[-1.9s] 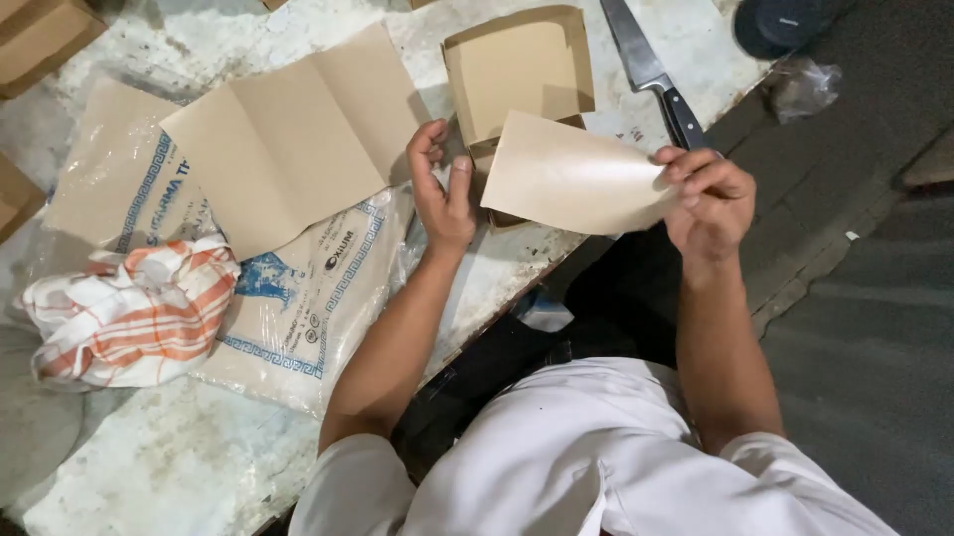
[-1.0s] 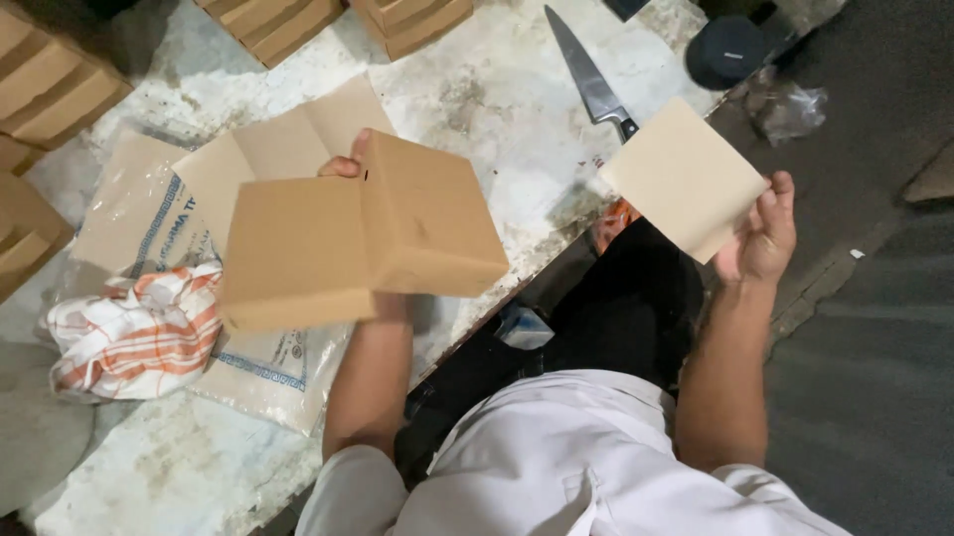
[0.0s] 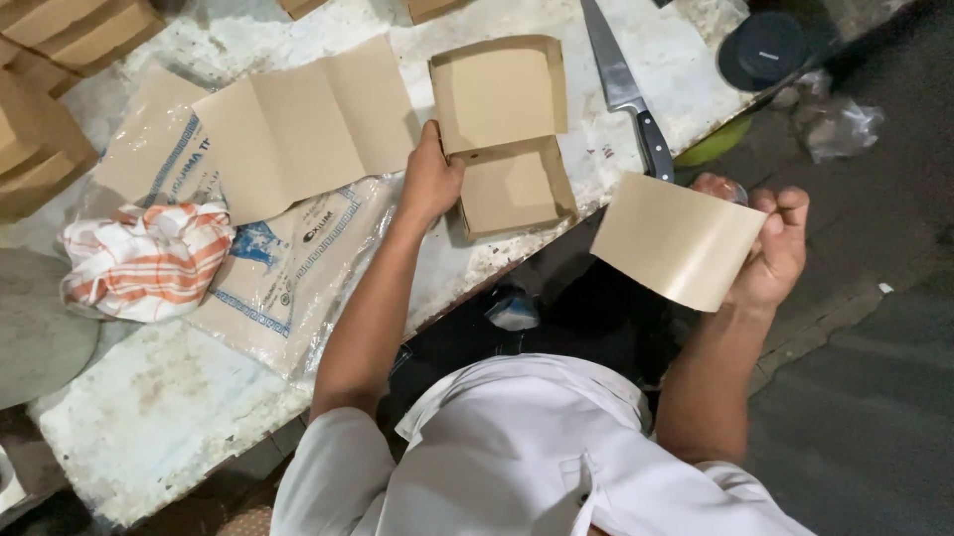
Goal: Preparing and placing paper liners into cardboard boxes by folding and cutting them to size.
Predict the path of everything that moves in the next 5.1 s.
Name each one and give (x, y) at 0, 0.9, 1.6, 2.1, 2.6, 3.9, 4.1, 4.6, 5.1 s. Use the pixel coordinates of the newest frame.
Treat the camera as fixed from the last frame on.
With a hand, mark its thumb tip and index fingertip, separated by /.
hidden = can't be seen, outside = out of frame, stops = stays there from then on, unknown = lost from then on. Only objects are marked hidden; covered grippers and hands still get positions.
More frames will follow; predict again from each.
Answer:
brown cardboard clamshell box: (504, 137) (496, 127) (496, 127) (500, 141) (503, 146) (512, 189) (512, 188) (545, 174) (183, 104)
small glossy paper liner: (678, 241) (515, 183) (516, 191) (511, 194) (508, 200) hidden hidden hidden hidden
left hand: (449, 158)/(450, 137) (460, 193)/(442, 169) (498, 238)/(481, 218) (490, 247)/(471, 235) (494, 196)/(470, 179) (500, 237)/(502, 209) (493, 239)/(496, 212) (370, 229)/(361, 210) (327, 221)/(326, 232)
right hand: (770, 220)/(783, 204) (578, 135)/(588, 123) (548, 236)/(548, 187) (581, 223)/(555, 195) (577, 233)/(553, 180) (558, 234)/(571, 189) (570, 219)/(578, 189) (605, 208)/(605, 184) (249, 124)/(250, 109)

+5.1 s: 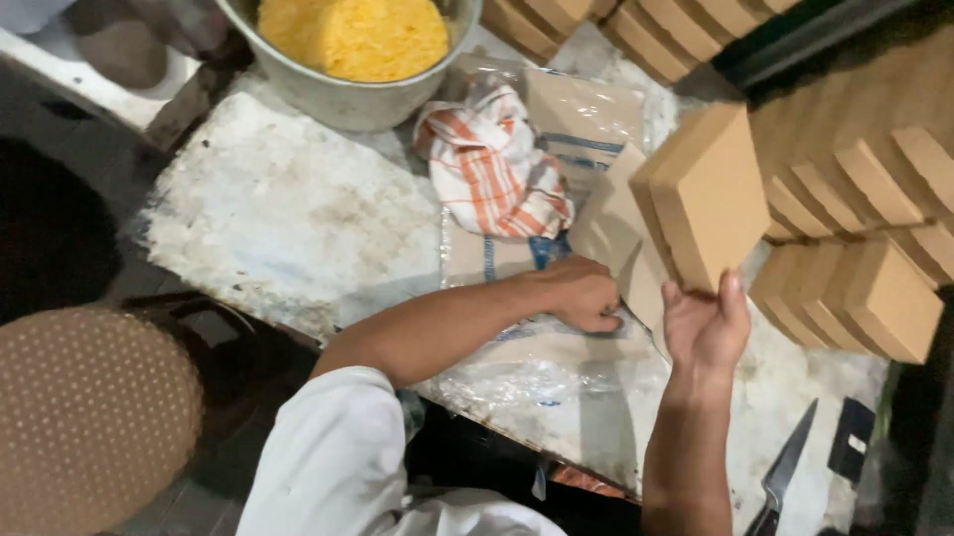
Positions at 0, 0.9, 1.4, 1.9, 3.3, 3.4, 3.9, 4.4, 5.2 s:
brown cardboard clamshell box: (704, 197) outside outside outside outside outside hidden hidden hidden
creased brown liner paper: (619, 231) (619, 231) (619, 231) (632, 228) (653, 404) (653, 402) (683, 408) stops
chef's knife with black handle: (784, 471) (784, 471) (784, 471) (784, 471) (784, 471) (784, 471) (784, 471) (779, 483) outside
left hand: (615, 324)/(588, 315) (610, 318)/(580, 314) (616, 310)/(590, 300) (612, 260)/(631, 257) (678, 382)/(682, 369) (689, 376)/(690, 346) (739, 432)/(765, 368) (702, 482)/(727, 453) (723, 500)/(744, 450)
right hand: (731, 274)/(722, 255) (598, 150)/(602, 132) (690, 461)/(711, 444) (700, 483)/(698, 469) (710, 502)/(718, 501) (682, 495)/(693, 489) (664, 504)/(711, 483) outside outside

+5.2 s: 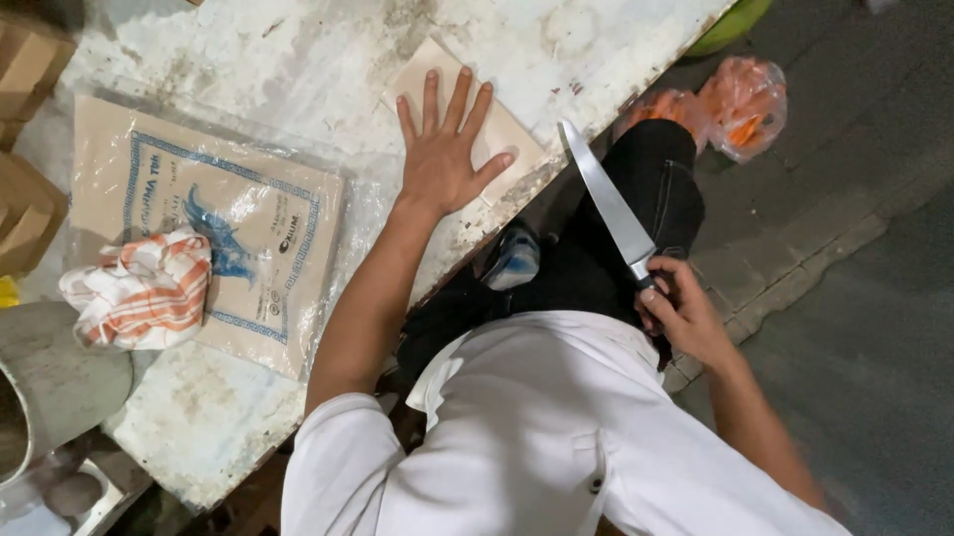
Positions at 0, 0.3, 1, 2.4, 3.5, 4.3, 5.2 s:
creased brown liner paper: (462, 122) (470, 119) (476, 109) (498, 106) (527, 130) (525, 152) (452, 122)
chef's knife with black handle: (626, 235) (622, 259) (547, 218) (560, 213) (569, 214) (641, 165) (603, 219)
left hand: (514, 156)/(489, 83) (516, 151)/(490, 80) (544, 153)/(519, 79) (552, 160)/(542, 90) (557, 136)/(533, 68) (538, 141)/(492, 47) (477, 168)/(454, 158)
right hand: (647, 293)/(646, 271) (648, 310)/(646, 284) (556, 269)/(551, 251) (562, 249)/(555, 249) (570, 230)/(564, 234) (637, 234)/(628, 209) (600, 272)/(585, 269)

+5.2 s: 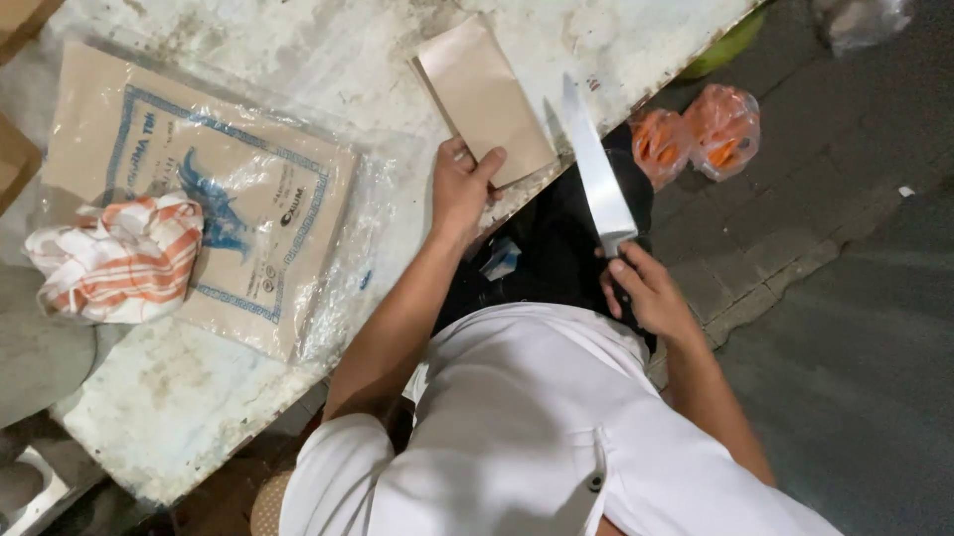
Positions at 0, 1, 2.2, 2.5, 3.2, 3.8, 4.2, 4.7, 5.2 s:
creased brown liner paper: (483, 101) (481, 117) (477, 116) (490, 119) (504, 152) (503, 155) (495, 128) (492, 120) (451, 89)
chef's knife with black handle: (611, 216) (582, 234) (547, 191) (556, 191) (559, 202) (669, 139) (623, 157) (596, 63) outside
left hand: (501, 151)/(475, 142) (499, 149)/(412, 91) (550, 132)/(518, 66) (552, 137)/(528, 72) (545, 118)/(525, 57) (544, 120)/(521, 58) (524, 102)/(484, 31) (438, 89)/(443, 74) (368, 92)/(372, 99)
right hand: (615, 261)/(598, 259) (597, 274)/(587, 281) (550, 219)/(540, 225) (559, 218)/(544, 224) (555, 234)/(540, 239) (643, 184)/(627, 186) (630, 228)/(635, 176) (627, 134)/(635, 84) (631, 42)/(626, 8)

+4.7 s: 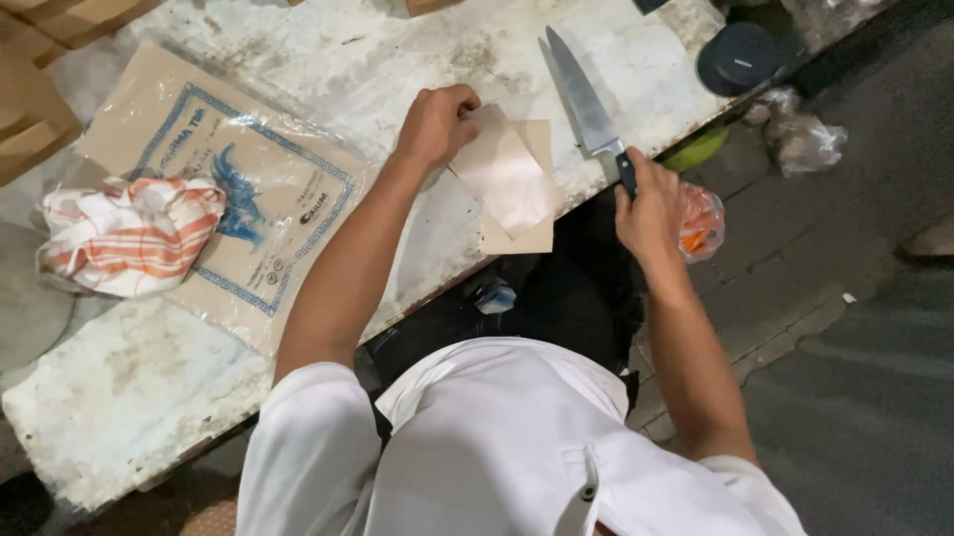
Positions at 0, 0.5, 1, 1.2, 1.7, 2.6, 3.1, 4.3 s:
creased brown liner paper: (504, 168) (474, 136) (487, 149) (487, 149) (487, 149) (487, 149) (487, 149) (496, 148)
chef's knife with black handle: (599, 131) (592, 73) (568, 69) stops
brown cardboard clamshell box: hidden outside outside outside outside (487, 147) (435, 146) (378, 66)
left hand: (469, 126)/(475, 116) (411, 116)/(412, 124) (446, 165)/(435, 135) (445, 158)/(436, 156) (435, 156)/(425, 158) (461, 189)/(442, 138) (364, 93)/(361, 112) (334, 96)/(360, 97)
right hand: (621, 190)/(631, 149) (628, 121)/(626, 96) (535, 106)/(565, 46) (469, 15)/outside outside (493, 170)/(559, 133) (500, 199)/(511, 171) (534, 123)/(532, 126)

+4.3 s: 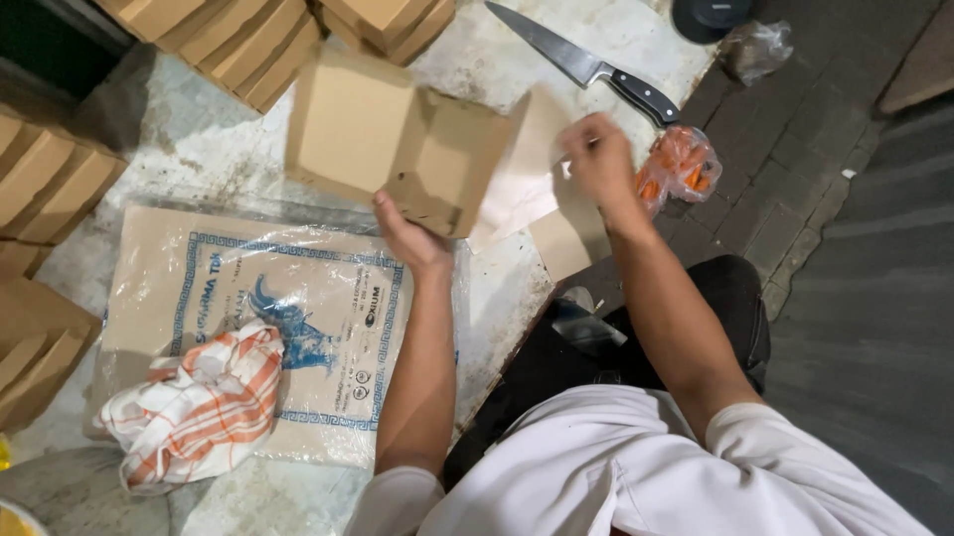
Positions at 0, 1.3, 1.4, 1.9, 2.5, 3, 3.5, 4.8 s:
creased brown liner paper: (522, 171) (541, 214) (545, 205) (545, 200) (557, 197) (541, 204) (528, 218) (518, 221)
brown cardboard clamshell box: (400, 143) (515, 160) (515, 160) (515, 160) (515, 160) (515, 160) (512, 172) (506, 171)
left hand: (375, 192)/(386, 179) (508, 223)/(498, 216) (508, 228)/(500, 224) (481, 238)/(486, 215) (492, 228)/(488, 222) (497, 244)/(489, 238) (508, 229)/(483, 249) (451, 185)/(409, 160)
right hand: (568, 135)/(567, 139) (592, 205)/(604, 200) (602, 193)/(614, 190) (599, 188)/(608, 188) (611, 184)/(621, 184) (590, 193)/(601, 196) (574, 210)/(599, 188) (553, 261)/(576, 204)

